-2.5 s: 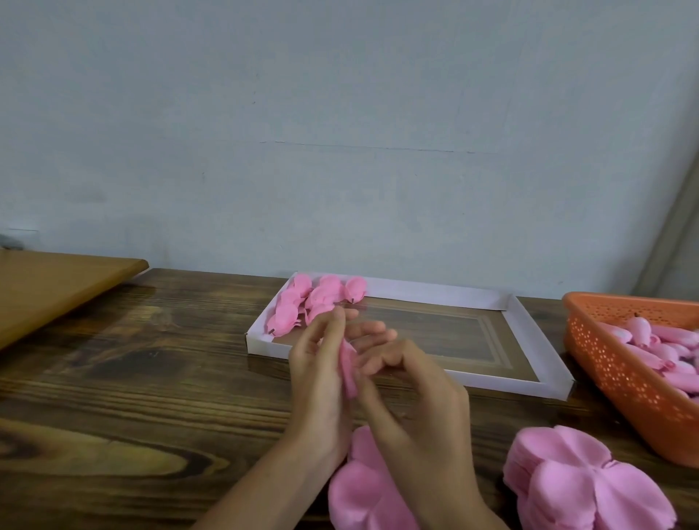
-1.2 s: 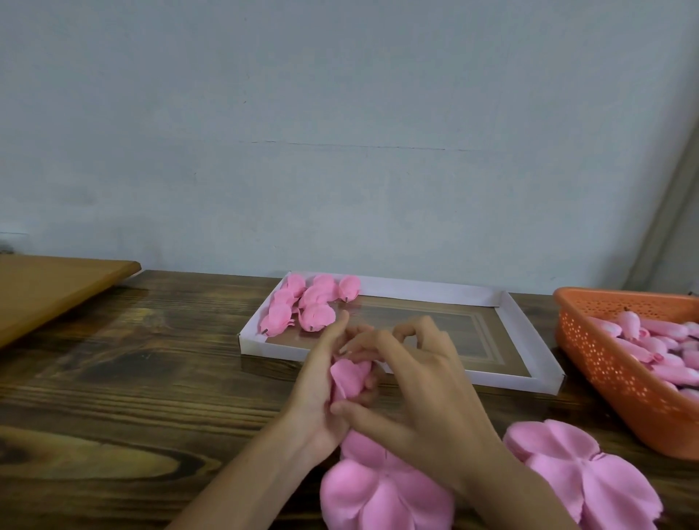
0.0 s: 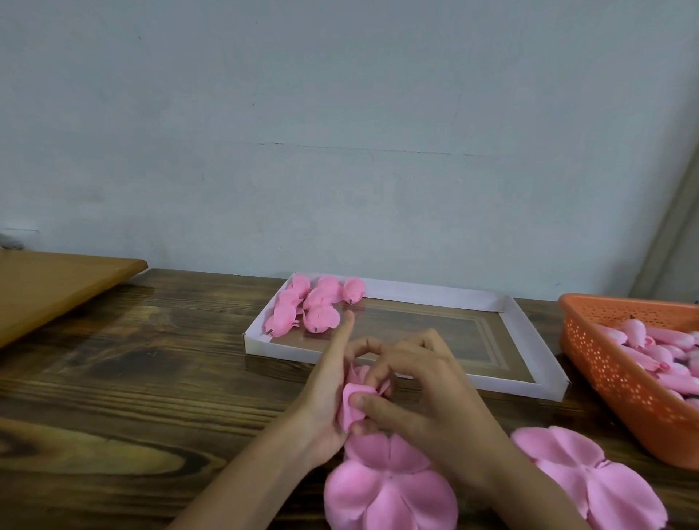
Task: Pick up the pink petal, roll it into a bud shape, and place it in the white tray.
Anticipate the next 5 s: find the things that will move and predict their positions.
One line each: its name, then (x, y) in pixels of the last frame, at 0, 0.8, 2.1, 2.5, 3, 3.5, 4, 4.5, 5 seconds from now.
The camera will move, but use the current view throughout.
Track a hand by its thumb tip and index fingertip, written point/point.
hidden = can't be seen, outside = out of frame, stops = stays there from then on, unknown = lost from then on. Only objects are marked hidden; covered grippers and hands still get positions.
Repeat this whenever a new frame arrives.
pink foam rose bud: (358, 398) (365, 384) (371, 375) (365, 373) (350, 370) (375, 345) (356, 347) (360, 359) (365, 364)
left hand: (355, 307)/(384, 360) (408, 366)/(403, 350) (412, 375)/(401, 350) (401, 375)/(399, 355) (354, 303)/(355, 316) (379, 323)/(394, 321) (395, 333)/(399, 335) (346, 295)/(376, 353) (356, 304)/(383, 366)
right hand: (351, 405)/(369, 398) (388, 370)/(400, 359) (371, 388)/(372, 374) (371, 387)/(372, 367) (344, 387)/(372, 352) (371, 359)/(376, 348) (357, 378)/(375, 355) (361, 389)/(349, 359) (367, 380)/(372, 375)

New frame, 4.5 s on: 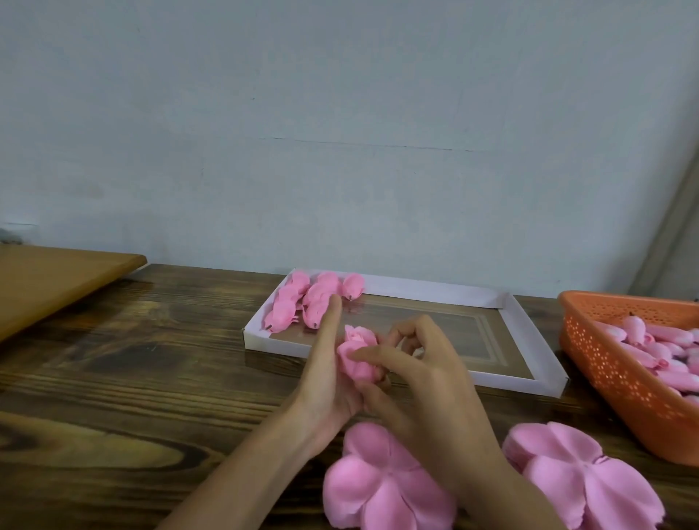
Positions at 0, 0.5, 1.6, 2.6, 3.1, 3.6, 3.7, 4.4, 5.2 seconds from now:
pink foam rose bud: (359, 354) (365, 359) (368, 370) (354, 354) (361, 349) (395, 332) (396, 332) (397, 323) (345, 338)
left hand: (345, 290)/(376, 349) (356, 300)/(383, 362) (391, 391)/(391, 389) (393, 343)/(391, 331) (367, 312)/(386, 314) (400, 338)/(391, 312) (399, 338)/(391, 309) (401, 360)/(377, 289) (394, 339)/(382, 337)
right hand: (360, 385)/(349, 354) (366, 375)/(371, 371) (386, 374)/(373, 361) (385, 352)/(388, 326) (348, 377)/(367, 345) (390, 350)/(407, 336) (393, 352)/(406, 337) (401, 349)/(418, 329) (372, 390)/(354, 324)

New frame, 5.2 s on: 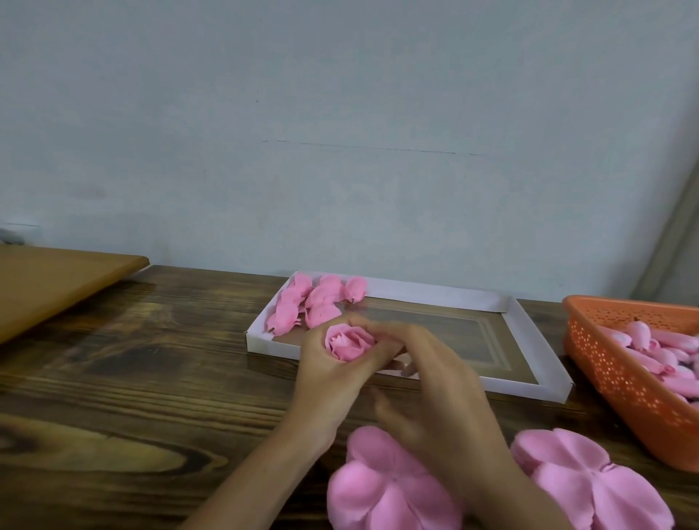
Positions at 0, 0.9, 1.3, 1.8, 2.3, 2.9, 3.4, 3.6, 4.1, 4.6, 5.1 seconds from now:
pink foam rose bud: (349, 342) (365, 355) (363, 354) (363, 357) (365, 367) (376, 366) (395, 379) (393, 377) (392, 370) (371, 365) (343, 352)
left hand: (399, 343)/(387, 341) (414, 378)/(389, 347) (411, 375)/(378, 356) (415, 371)/(380, 363) (409, 375)/(392, 374) (413, 395)/(404, 368) (416, 416)/(420, 338) (417, 413)/(413, 339) (391, 384)/(401, 381) (409, 380)/(402, 366) (382, 330)/(357, 339)
right hand: (376, 395)/(360, 329) (381, 377)/(384, 372) (385, 372)/(381, 371) (405, 344)/(399, 338) (381, 369)/(370, 359) (375, 375)/(370, 359) (392, 380)/(393, 362) (388, 378)/(397, 372) (383, 374)/(398, 377) (397, 368)/(372, 353) (365, 378)/(376, 354)

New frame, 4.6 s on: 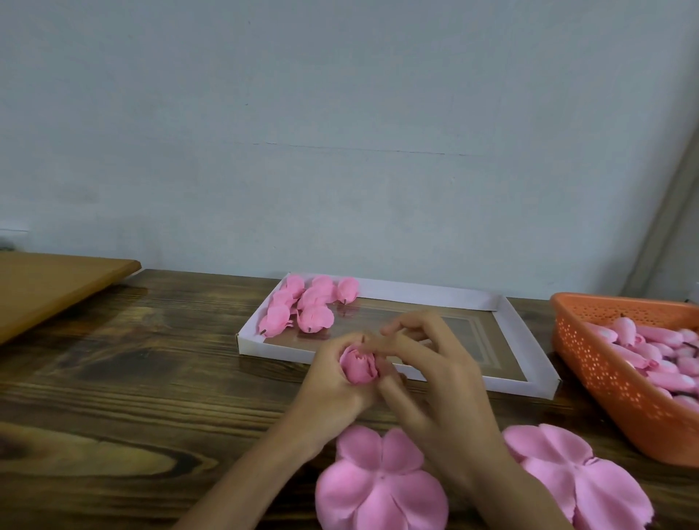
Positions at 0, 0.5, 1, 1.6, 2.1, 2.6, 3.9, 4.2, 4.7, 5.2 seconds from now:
pink foam rose bud: (358, 365) (330, 353) (343, 356) (341, 361) (335, 356) (330, 346) (329, 356) (342, 371) (374, 350) (380, 363)
left hand: (397, 379)/(390, 365) (369, 330)/(345, 340) (390, 336)/(401, 341) (380, 326)/(381, 360) (363, 314)/(353, 365) (375, 343)/(355, 333) (375, 344)/(365, 327) (353, 313)/(352, 330) (358, 325)/(363, 316) (374, 352)/(366, 327)
right hand: (383, 367)/(359, 353) (352, 378)/(363, 354) (352, 355)/(340, 374) (342, 363)/(329, 364) (326, 381)/(333, 385) (397, 350)/(374, 331) (364, 367)/(372, 332) (328, 395)/(345, 360) (372, 361)/(369, 348) (385, 375)/(374, 375)

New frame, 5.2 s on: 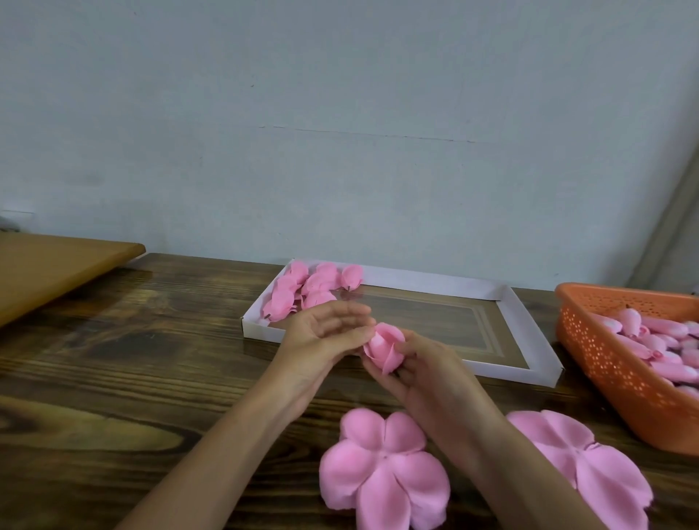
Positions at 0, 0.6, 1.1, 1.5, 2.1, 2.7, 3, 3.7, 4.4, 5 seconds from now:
pink foam rose bud: (384, 348) (394, 347) (382, 344) (365, 348) (342, 336) (346, 342) (348, 344) (351, 347) (332, 344) (339, 337)
left hand: (378, 336)/(372, 311) (389, 349)/(377, 323) (415, 395)/(410, 318) (403, 362)/(393, 343) (387, 333)/(359, 342) (379, 350)/(357, 360) (379, 355)/(358, 360) (383, 354)/(363, 363) (350, 294)/(345, 323) (367, 300)/(358, 330)
right hand: (389, 359)/(378, 359) (394, 356)/(373, 335) (379, 344)/(365, 331) (373, 353)/(350, 335) (403, 339)/(378, 313) (366, 365)/(343, 343) (371, 363)/(347, 343) (370, 362)/(352, 339) (348, 373)/(362, 349) (346, 362)/(354, 353)

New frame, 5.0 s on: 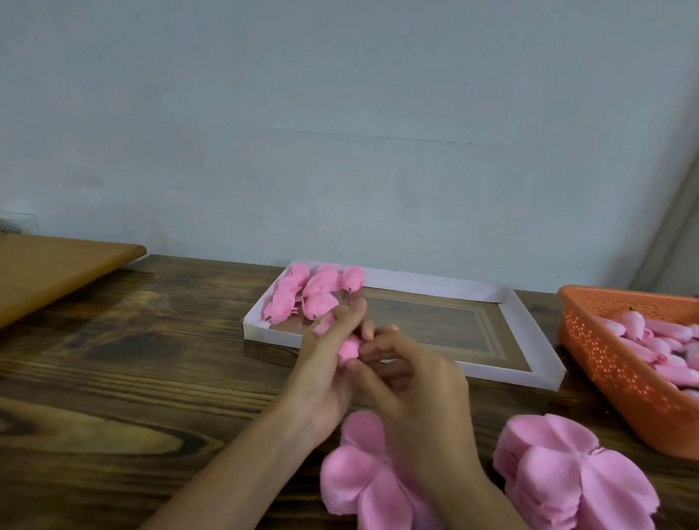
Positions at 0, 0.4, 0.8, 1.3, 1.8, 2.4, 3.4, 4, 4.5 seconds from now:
pink foam rose bud: (341, 340) (341, 338) (354, 352) (352, 357) (322, 332) (326, 335) stops
left hand: (369, 302)/(360, 333) (389, 336)/(362, 325) (398, 355)/(377, 319) (395, 360)/(387, 358) (368, 327)/(336, 348) (372, 333)/(341, 353) (372, 336)/(340, 353) stops
right hand: (348, 364)/(355, 356) (403, 343)/(389, 332) (365, 363)/(360, 336) (362, 359)/(358, 348) (383, 430)/(382, 422) (371, 415)/(377, 409) (367, 417)/(347, 391) (360, 435)/(346, 412) (361, 427)/(351, 409)

